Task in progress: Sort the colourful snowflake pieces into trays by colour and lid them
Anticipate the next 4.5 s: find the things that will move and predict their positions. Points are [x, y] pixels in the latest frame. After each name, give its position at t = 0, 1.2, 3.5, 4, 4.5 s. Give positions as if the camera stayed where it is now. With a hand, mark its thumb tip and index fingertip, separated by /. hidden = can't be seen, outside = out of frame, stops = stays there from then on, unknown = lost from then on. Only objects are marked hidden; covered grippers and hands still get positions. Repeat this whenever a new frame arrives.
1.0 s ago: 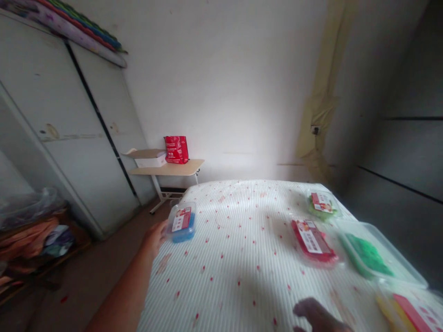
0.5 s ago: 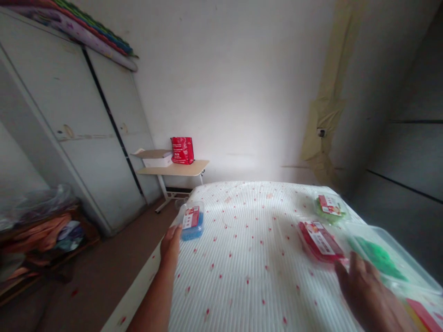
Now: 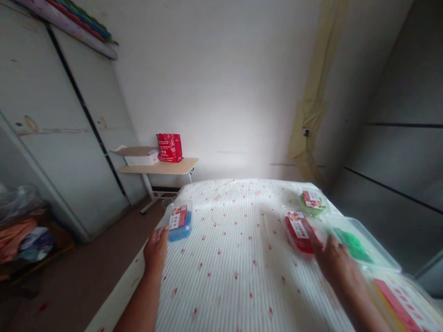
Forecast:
clear lidded tray of red pieces: [302, 232] hidden [206, 217] stops
left hand: [167, 227]/[168, 229] [167, 227]/[168, 230] [159, 240]/[163, 240] [183, 260]/[180, 257] [165, 264]/[165, 266]

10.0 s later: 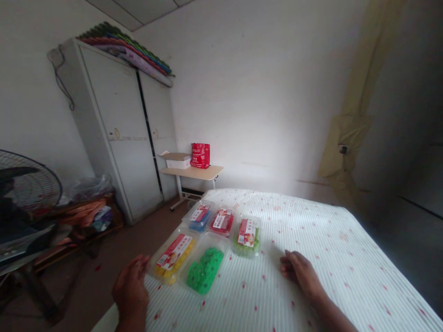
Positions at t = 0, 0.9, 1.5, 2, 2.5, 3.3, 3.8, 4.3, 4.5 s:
clear tray for lime green pieces: [247, 238] [266, 253] [270, 295] [272, 299] [273, 299] [266, 282] [265, 272] [270, 271] [272, 270]
clear lid with red and white label: [248, 231] [272, 246] [280, 294] [284, 300] [288, 299] [298, 285] [308, 268] [321, 268] [326, 268]
lime green snowflake pieces: [246, 242] [264, 256] [268, 296] [271, 299] [273, 298] [272, 286] [273, 276] [302, 310] [302, 310]
left hand: [141, 265]/[143, 261] [255, 284]/[252, 275] [259, 270]/[270, 267] [265, 275]/[270, 268] [273, 271]/[273, 258] [259, 260]/[253, 248] [267, 252]/[255, 237] [274, 251]/[260, 233] [276, 250]/[260, 229]
right hand: [283, 250]/[284, 261] [287, 261]/[290, 269] [300, 266]/[295, 264] [298, 259]/[299, 268] [296, 262]/[296, 269] [296, 252]/[295, 256] [307, 256]/[305, 261] unknown

